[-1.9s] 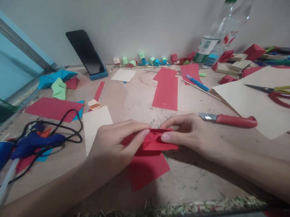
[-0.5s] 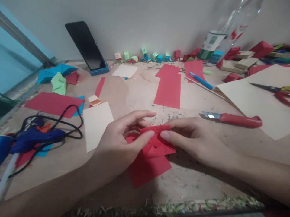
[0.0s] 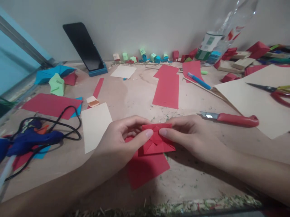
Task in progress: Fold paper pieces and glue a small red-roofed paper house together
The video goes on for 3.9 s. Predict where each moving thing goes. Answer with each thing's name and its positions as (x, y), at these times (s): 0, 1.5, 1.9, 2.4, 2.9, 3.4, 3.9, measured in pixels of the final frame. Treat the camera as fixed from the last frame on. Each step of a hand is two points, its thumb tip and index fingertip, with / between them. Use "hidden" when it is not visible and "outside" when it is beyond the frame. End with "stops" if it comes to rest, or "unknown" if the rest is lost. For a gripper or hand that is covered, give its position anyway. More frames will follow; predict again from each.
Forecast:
folded red origami paper: (157, 139) (156, 137) (155, 135) (155, 139) (154, 139) (154, 131) (156, 129)
left hand: (152, 129)/(155, 127) (150, 127)/(155, 125) (150, 129)/(152, 125) (150, 129)/(154, 137) (148, 129)/(150, 137) (148, 130)/(154, 123) (147, 123)/(153, 120)
right hand: (159, 130)/(163, 142) (159, 126)/(153, 124) (159, 126)/(153, 123) (158, 131)/(153, 132) (155, 134)/(156, 139) (156, 127)/(160, 135) (160, 126)/(160, 131)

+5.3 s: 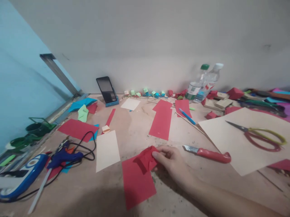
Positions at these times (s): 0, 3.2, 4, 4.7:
folded red origami paper: (148, 159) (141, 168) (138, 153) (139, 156)
right hand: (149, 149)/(150, 157) (145, 159)/(146, 165) (142, 150)/(141, 150) (140, 158)/(138, 152)

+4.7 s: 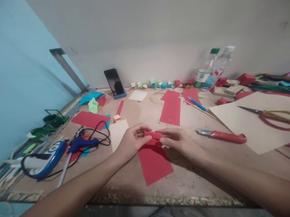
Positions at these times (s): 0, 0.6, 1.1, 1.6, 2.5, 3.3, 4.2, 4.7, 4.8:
folded red origami paper: (155, 139) (155, 145) (153, 139) (154, 141) (161, 148) (158, 139) (157, 143) stops
left hand: (154, 137)/(151, 132) (155, 139)/(155, 143) (151, 133)/(149, 135) (153, 143)/(152, 131) (161, 140)/(158, 139) (152, 134)/(153, 134) (157, 140)/(156, 136) (152, 132)/(151, 144) (152, 131)/(150, 143)
right hand: (157, 139)/(153, 135) (157, 140)/(157, 145) (156, 137)/(153, 132) (156, 139)/(157, 145) (161, 138)/(157, 138) (161, 134)/(157, 136) (159, 135)/(155, 140) (158, 143)/(156, 143) (157, 143)/(156, 143)

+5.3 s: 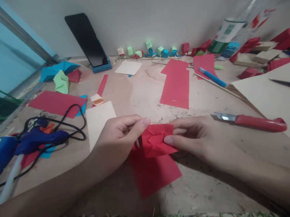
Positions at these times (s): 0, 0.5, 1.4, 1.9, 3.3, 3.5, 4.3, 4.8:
folded red origami paper: (159, 140) (160, 142) (160, 139) (155, 145) (158, 149) (159, 147) (158, 141) (156, 140)
left hand: (148, 119)/(142, 139) (149, 124)/(150, 128) (145, 128)/(154, 117) (150, 126)/(153, 122) (148, 134)/(161, 117) (148, 131)/(158, 117) (149, 130)/(146, 136) (149, 133)/(148, 134)
right hand: (161, 144)/(164, 143) (161, 138)/(172, 149) (160, 135)/(173, 147) (157, 155)/(175, 164) (160, 135)/(174, 157) (160, 135)/(172, 156) (163, 130)/(176, 156) (162, 132)/(175, 156)

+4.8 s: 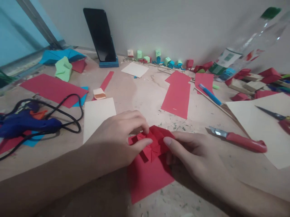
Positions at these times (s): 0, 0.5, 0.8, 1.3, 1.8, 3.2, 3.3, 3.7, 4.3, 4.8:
folded red origami paper: (154, 143) (157, 136) (157, 137) (157, 137) (157, 137) (155, 145) (155, 144) (152, 143) stops
left hand: (148, 136)/(147, 137) (146, 130)/(147, 134) (145, 129)/(148, 132) (145, 130)/(148, 134) (146, 130)/(148, 134) (150, 136)/(152, 141) (149, 135)/(149, 143) (145, 127)/(143, 126) (146, 123)/(145, 123) (146, 124)/(144, 124)
right hand: (162, 136)/(171, 162) (166, 130)/(165, 148) (165, 131)/(165, 148) (165, 131)/(165, 148) (165, 131)/(165, 148) (161, 137)/(162, 153) (161, 136)/(163, 155) (161, 136)/(166, 155) stops

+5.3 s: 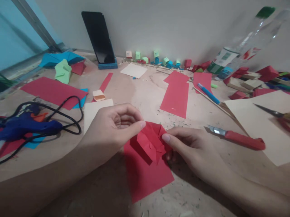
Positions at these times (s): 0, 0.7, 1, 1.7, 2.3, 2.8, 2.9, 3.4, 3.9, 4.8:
folded red origami paper: (151, 141) (152, 139) (149, 127) (153, 127) (158, 142) (156, 148) (157, 145) (152, 140) stops
left hand: (146, 123)/(142, 123) (154, 131)/(151, 130) (152, 126)/(148, 126) (155, 127)/(145, 122) (158, 141)/(153, 132) (154, 135)/(158, 133) (153, 135)/(158, 132) (152, 134)/(154, 124) (153, 130)/(150, 135) (148, 123)/(146, 128)
right hand: (161, 135)/(166, 152) (163, 133)/(161, 137) (167, 129)/(165, 137) (173, 127)/(177, 133) (166, 130)/(162, 135) (165, 137)/(158, 138) (169, 135)/(160, 134) (164, 137)/(157, 135) (162, 138)/(160, 145) (163, 135)/(163, 151)

